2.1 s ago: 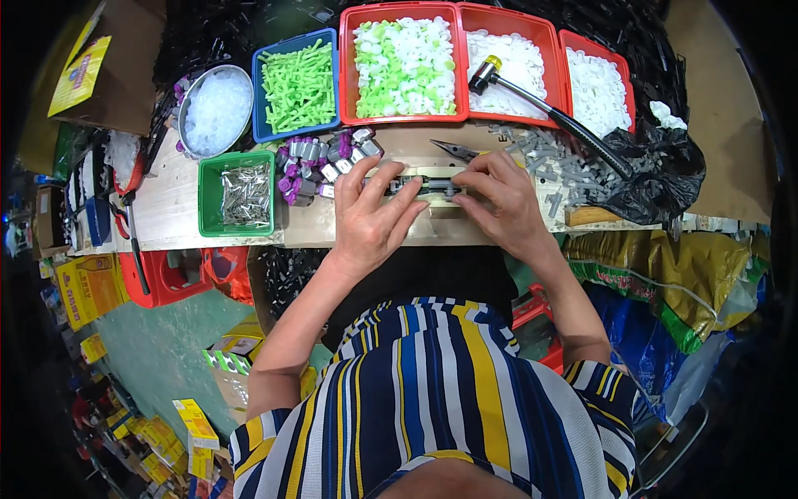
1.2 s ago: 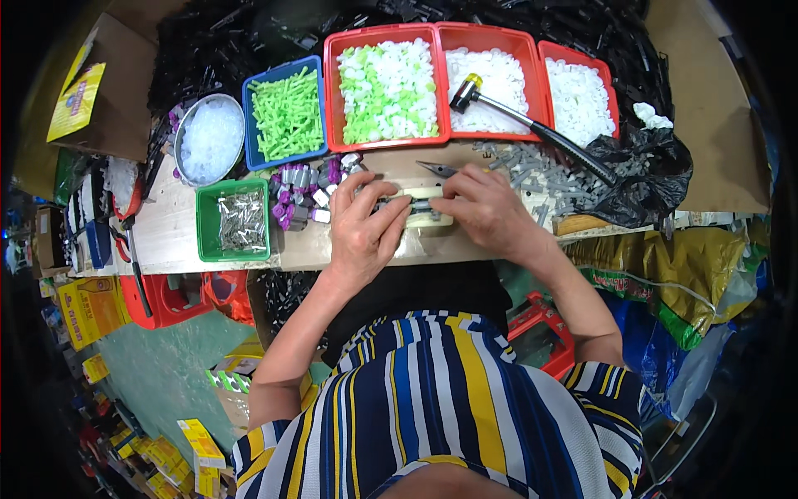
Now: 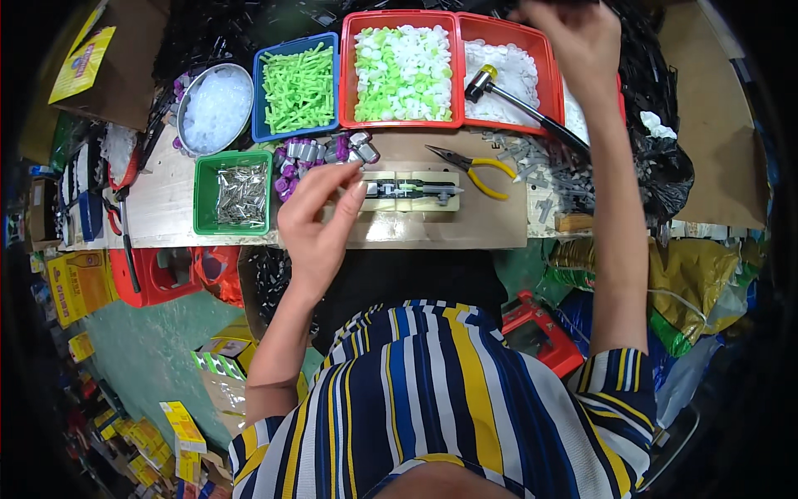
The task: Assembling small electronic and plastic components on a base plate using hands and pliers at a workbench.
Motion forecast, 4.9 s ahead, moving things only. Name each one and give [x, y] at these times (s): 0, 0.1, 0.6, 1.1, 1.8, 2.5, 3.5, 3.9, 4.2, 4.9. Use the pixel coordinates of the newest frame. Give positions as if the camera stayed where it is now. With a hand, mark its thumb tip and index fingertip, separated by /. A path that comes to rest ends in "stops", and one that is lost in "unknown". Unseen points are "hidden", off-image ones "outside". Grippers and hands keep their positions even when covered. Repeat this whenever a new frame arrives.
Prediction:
black and yellow mallet: [536, 115] [536, 115] [536, 115] [536, 115] [536, 115] [536, 115] [489, 215] [485, 215] [488, 216] [453, 197]
black plastic cover shell: [561, 4] [488, 66] [407, 168] [405, 179] [399, 187] [412, 187] [415, 185] [413, 185] [408, 181] [406, 185]
left hand: [359, 185]/[358, 164] [349, 161]/[366, 144] [352, 164]/[352, 140] [360, 177]/[359, 152] [321, 190]/[317, 169] [408, 214]/[403, 188] [409, 208]/[408, 184] [409, 209]/[408, 185] [413, 220]/[414, 193] [412, 222]/[413, 191]
right hand: [520, 13]/outside [480, 76]/[481, 56] [429, 194]/[414, 141] [432, 197]/[432, 166] [415, 201]/[412, 175] [514, 145]/[512, 118] [513, 235]/[510, 210] [504, 236]/[500, 210] [504, 233]/[501, 206] [479, 214]/[471, 187]

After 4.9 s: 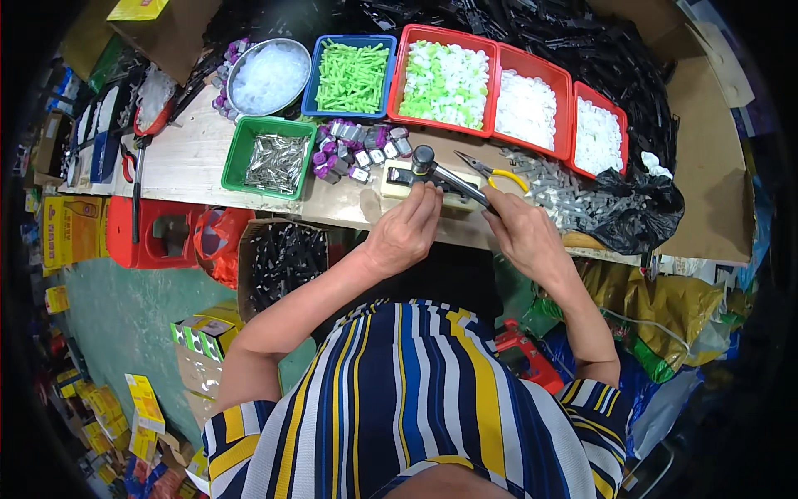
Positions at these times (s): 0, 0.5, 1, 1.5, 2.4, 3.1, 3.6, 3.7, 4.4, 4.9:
black and yellow mallet: [474, 193] [495, 199] [515, 215] [524, 203] [560, 135] [552, 136] stops
yellow-handled pliers: [491, 173] [491, 173] [491, 173] [491, 173] [491, 173] [497, 174] [509, 195] [504, 199] [503, 205] [507, 214]
black plastic shell with gears: [430, 183] [427, 180] [439, 182] [438, 183] [452, 184] [417, 168] [437, 185] [441, 189] [442, 188] [444, 196]
black plastic cover shell: [430, 180] [427, 176] [439, 179] [438, 179] [450, 182] [416, 169] [435, 184] [438, 188] [439, 188] [441, 196]
left hand: [429, 215]/[436, 186] [408, 200]/[409, 177] [431, 206]/[436, 181] [427, 203]/[433, 180] [441, 191]/[446, 171] [425, 138]/[435, 129] [455, 199]/[453, 170] [458, 205]/[457, 175] [450, 205]/[449, 172] [454, 211]/[454, 181]
right hand: [492, 215]/[488, 190] [507, 231]/[503, 201] [534, 242]/[535, 216] [527, 233]/[528, 204] [561, 150]/[568, 135] [508, 196]/[507, 184] [518, 222]/[506, 198] [509, 223]/[500, 199] [508, 238]/[503, 212] [508, 235]/[508, 225]

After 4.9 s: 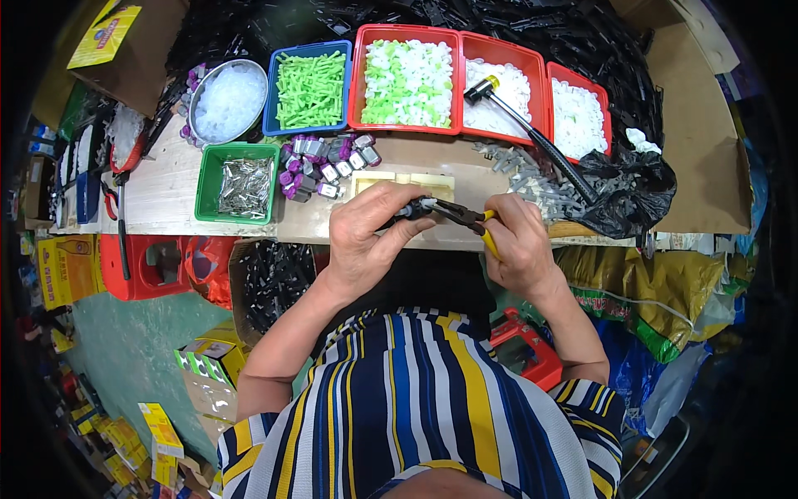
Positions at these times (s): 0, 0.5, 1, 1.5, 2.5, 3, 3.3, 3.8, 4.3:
yellow-handled pliers: [480, 222] [485, 219] [471, 216] [474, 212] [470, 270] [474, 173] [461, 169] [463, 166] [436, 162]
black plastic shell with gears: [410, 211] [408, 219] [408, 217] [401, 211] [408, 273] hidden hidden hidden hidden
black plastic cover shell: [410, 208] [408, 216] [408, 215] [401, 208] [408, 273] hidden hidden hidden hidden
small silver and purple motor: hidden hidden hidden hidden hidden hidden hidden [318, 150] [341, 154]
left hand: [425, 222]/[421, 192] [424, 238]/[427, 214] [423, 232]/[426, 201] [422, 224]/[420, 201] [409, 291]/[422, 286] [314, 302]/[309, 282] [321, 209]/[319, 196] [322, 158]/[316, 138] [339, 160]/[343, 141]
right hand: [489, 238]/[487, 229] [502, 231]/[497, 220] [493, 236]/[471, 199] [489, 232]/[484, 215] [490, 272]/[494, 268] [490, 197]/[490, 182] [480, 196]/[483, 171] [475, 194]/[473, 174] [379, 53]/[374, 36]

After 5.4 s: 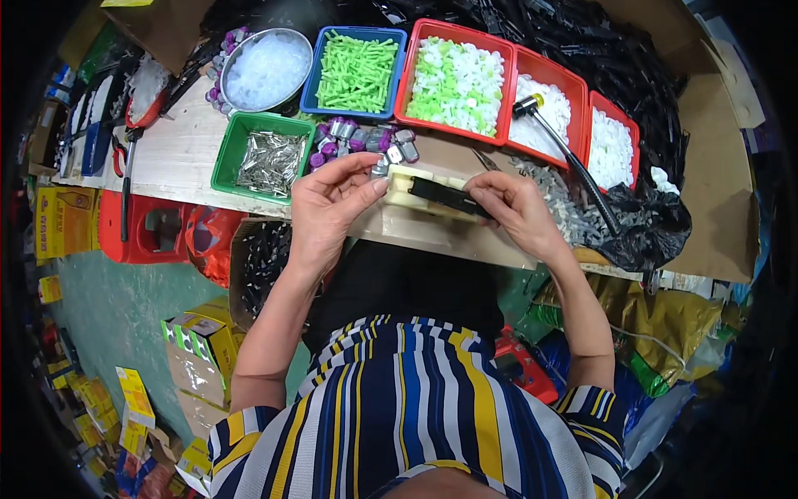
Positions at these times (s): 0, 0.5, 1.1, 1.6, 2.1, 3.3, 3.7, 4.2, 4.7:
black plastic shell: [449, 197] [434, 192] [446, 203] [432, 194] [435, 195] stops
small silver and purple motor: [380, 168] [372, 190] [424, 202] [405, 183] stops
small green plastic gear: hidden hidden hidden hidden hidden hidden hidden [437, 116] [419, 166]
left hand: [383, 185]/[377, 155] [379, 203]/[373, 171] [414, 217]/[420, 170] [387, 207]/[396, 185] [399, 213]/[403, 188] [280, 163]/[275, 147] [276, 158]/[274, 154] [291, 152]/[290, 145] [396, 182]/[392, 174]
right hand: [476, 191]/[469, 192] [464, 192]/[462, 180] [437, 216]/[430, 188] [418, 197]/[418, 176] [421, 199]/[419, 178] [447, 104]/[449, 95] [419, 100]/[425, 93] [433, 103]/[434, 106] [427, 157]/[420, 150]

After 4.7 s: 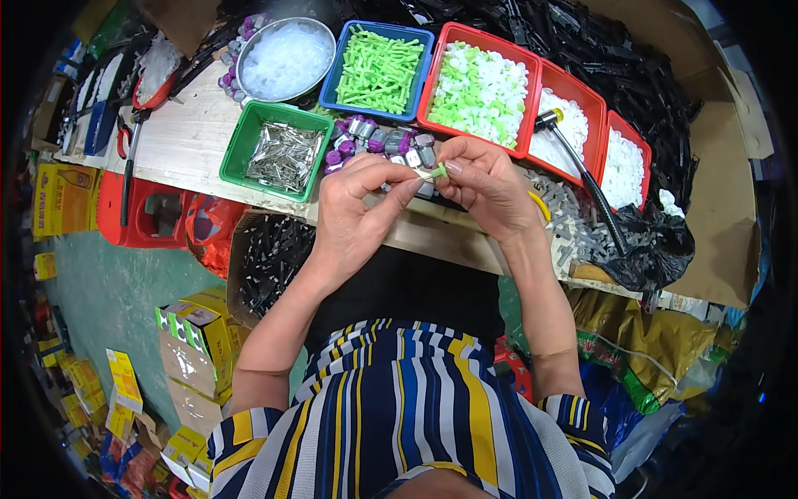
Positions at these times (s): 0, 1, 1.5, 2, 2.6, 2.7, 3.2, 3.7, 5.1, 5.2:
small green plastic gear: [440, 171] [438, 176] [431, 183] [428, 194] [428, 202] [432, 202] [441, 198] stops
thin metal pin: [424, 178] [422, 181] [422, 185] [423, 193] [425, 203] [430, 205] [441, 201] stops
left hand: [415, 186]/[411, 177] [415, 187]/[418, 185] [416, 188]/[420, 185] [418, 199]/[421, 194] [431, 220]/[435, 188] [432, 218]/[435, 183] [431, 237]/[439, 206] stops
right hand: [449, 163]/[441, 155] [443, 169]/[437, 162] [437, 183]/[433, 171] [437, 194]/[440, 183] [441, 207]/[441, 197] [445, 206]/[444, 195] [453, 201]/[453, 190] [459, 199]/[458, 188] stops

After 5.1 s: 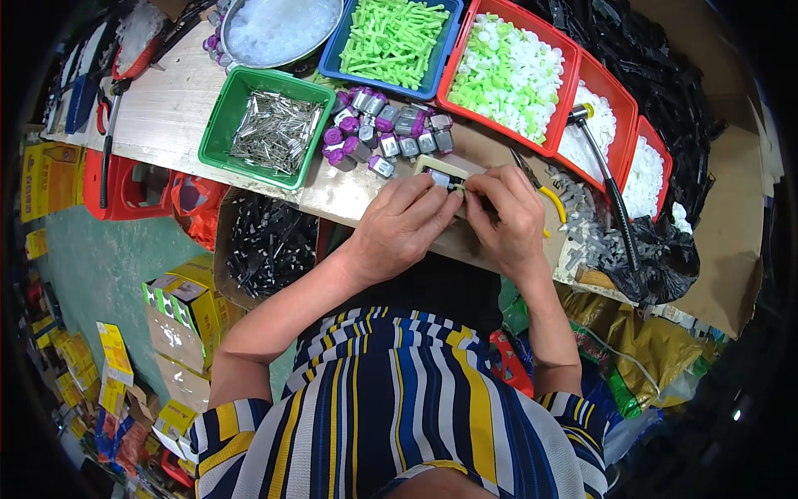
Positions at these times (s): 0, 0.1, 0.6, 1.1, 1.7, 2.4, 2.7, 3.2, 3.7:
small white plastic gear: hidden hidden hidden hidden hidden [507, 171] [470, 199] [466, 200] [460, 210]
thin metal pin: hidden hidden hidden hidden hidden [416, 183] [464, 201] [461, 205] [457, 212]
left hand: [441, 223]/[457, 195] [441, 223]/[457, 195] [439, 220]/[453, 194] [437, 222]/[453, 193] [293, 136]/[290, 123] [407, 188]/[409, 176] [459, 209]/[463, 200] [457, 211]/[459, 205] [458, 225]/[464, 197]
right hand: [473, 195]/[474, 184] [473, 194]/[474, 183] [472, 191]/[474, 182] [546, 167]/[547, 159] [562, 137]/[562, 126] [518, 178]/[520, 173] [480, 207]/[485, 201] [472, 212]/[480, 209] [472, 222]/[477, 216]

